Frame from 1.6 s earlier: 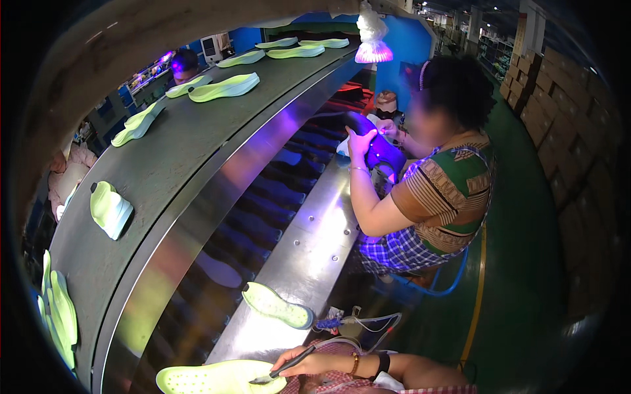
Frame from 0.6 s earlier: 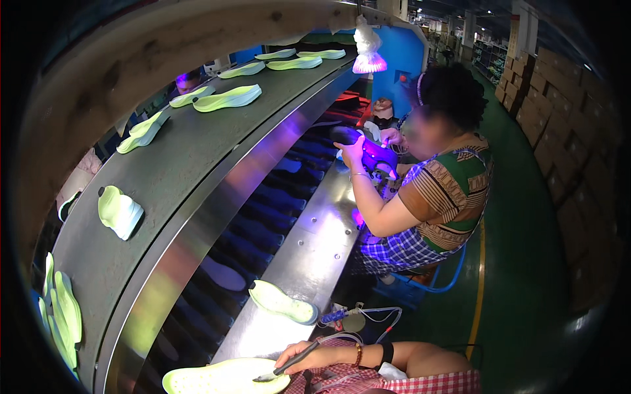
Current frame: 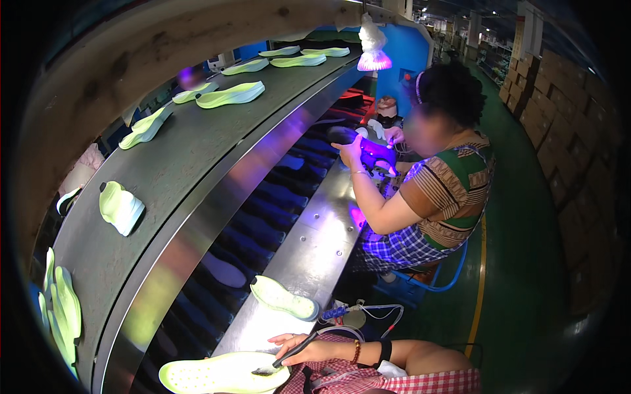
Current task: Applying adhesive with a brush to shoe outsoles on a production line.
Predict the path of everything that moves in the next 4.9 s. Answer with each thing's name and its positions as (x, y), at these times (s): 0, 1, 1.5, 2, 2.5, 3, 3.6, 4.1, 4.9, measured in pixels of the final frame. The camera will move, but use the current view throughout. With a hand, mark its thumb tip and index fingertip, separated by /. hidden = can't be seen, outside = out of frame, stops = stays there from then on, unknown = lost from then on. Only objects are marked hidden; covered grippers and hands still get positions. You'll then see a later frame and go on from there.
green and blue shoe sole: hidden hidden hidden (189, 364) (180, 358) (189, 331) (193, 322) (188, 320) (241, 305)
black-handled glue brush: (288, 355) (288, 348) (291, 346) (277, 350) (264, 363) (283, 359) (276, 362) (283, 361) (313, 380)
right hand: (286, 365)/(278, 360) (285, 359)/(277, 355) (286, 356)/(277, 353) (276, 356)/(265, 352) (263, 366)/(253, 362) (284, 369)/(273, 358) (274, 372)/(257, 364) (285, 372)/(271, 366) (311, 390)/(294, 390)

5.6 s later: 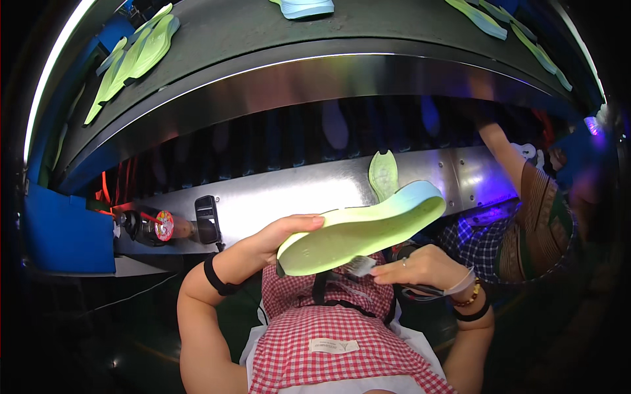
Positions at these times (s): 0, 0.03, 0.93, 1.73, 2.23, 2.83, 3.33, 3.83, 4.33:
green and blue shoe sole: (362, 231) (360, 231) (340, 208) (357, 188) (352, 197) (345, 180) (343, 192) (345, 197) (327, 194)
black-handled glue brush: (396, 277) (398, 278) (413, 253) (372, 232) (387, 184) (359, 243) (425, 228) stops
left hand: (321, 217)/(338, 224) (318, 218)/(335, 225) (285, 213)/(309, 213) (309, 203)/(334, 197) (318, 209)/(337, 205) (301, 197)/(323, 191) (293, 232)/(310, 209) (295, 242)/(309, 215) (272, 216)/(302, 207)
right hand: (403, 279)/(385, 278) (404, 284)/(386, 283) (406, 262)/(396, 245) (366, 232)/(364, 223) (379, 192)/(386, 177) (367, 246)/(357, 231) (445, 232)/(426, 221) (446, 233)/(426, 225) (454, 231)/(431, 224)

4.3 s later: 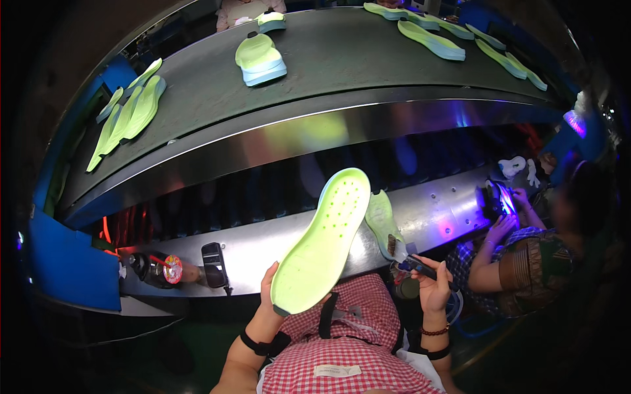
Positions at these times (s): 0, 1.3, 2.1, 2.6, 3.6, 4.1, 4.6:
green and blue shoe sole: (321, 241) (401, 99) (396, 38) stops
green and blue shoe sole: (260, 59) (260, 59) (245, 58) (254, 97) (351, 248) (349, 254) (329, 234)
black-handled glue brush: (416, 262) (424, 263) (410, 259) (405, 245) (383, 234) (375, 221) (365, 274)
left hand: (272, 263)/(299, 254) (342, 121)/(377, 106) (274, 93)/(244, 69) (246, 132)/(234, 124) (313, 231)/(360, 228) (316, 236)/(357, 231) (297, 227)/(332, 216)
right hand: (445, 261)/(422, 257) (427, 266)/(425, 257) (409, 259)/(407, 250) (402, 251)/(403, 238) (381, 237)/(377, 228) (373, 224)/(371, 215) (355, 274)/(352, 263)

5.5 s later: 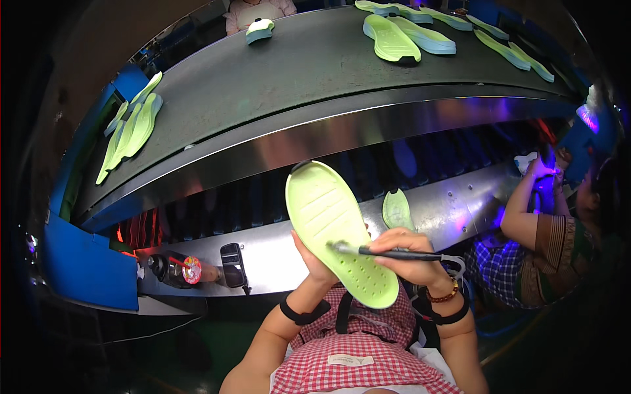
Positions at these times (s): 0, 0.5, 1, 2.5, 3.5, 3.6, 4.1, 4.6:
green and blue shoe sole: (338, 234) (296, 221) (290, 215) (376, 252) (340, 254) (332, 247) (346, 248) (336, 243)
black-handled glue brush: (386, 253) (394, 266) (406, 270) (408, 288) (413, 301) (412, 289) (379, 256) (377, 272)
left hand: (290, 229)/(339, 210) (248, 231)/(292, 191) (237, 229)/(289, 185) (332, 252)/(353, 257) (265, 239)/(293, 236) (274, 230)/(316, 223) (308, 236)/(343, 221) (294, 233)/(338, 214)
right hand: (377, 266)/(372, 254) (385, 282)/(380, 269) (392, 286)/(386, 274) (413, 295)/(402, 290) (409, 307)/(405, 298) (403, 297)/(401, 285) (373, 261)/(372, 251) (375, 280)/(371, 270)

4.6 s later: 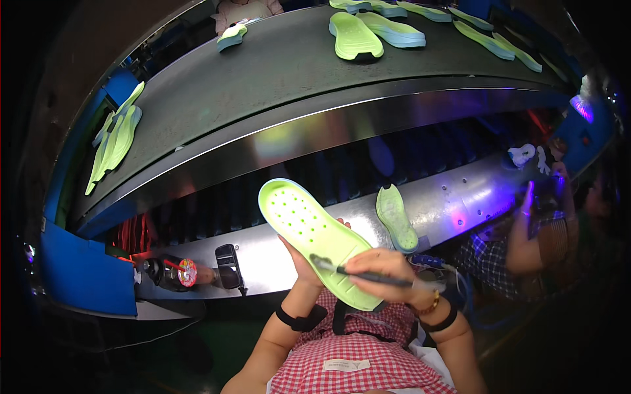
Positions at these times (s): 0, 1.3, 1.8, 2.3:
green and blue shoe sole: (321, 243) (312, 193) (323, 183) (341, 173)
black-handled glue brush: (362, 274) (382, 266) (384, 270) (381, 283)
left hand: (278, 234)/(322, 214) (276, 246)/(329, 214) (288, 231)/(327, 205) (291, 222)/(328, 203)
right hand: (360, 283)/(355, 273) (388, 274)/(381, 261) (377, 285)/(371, 270) (377, 295)/(370, 285)

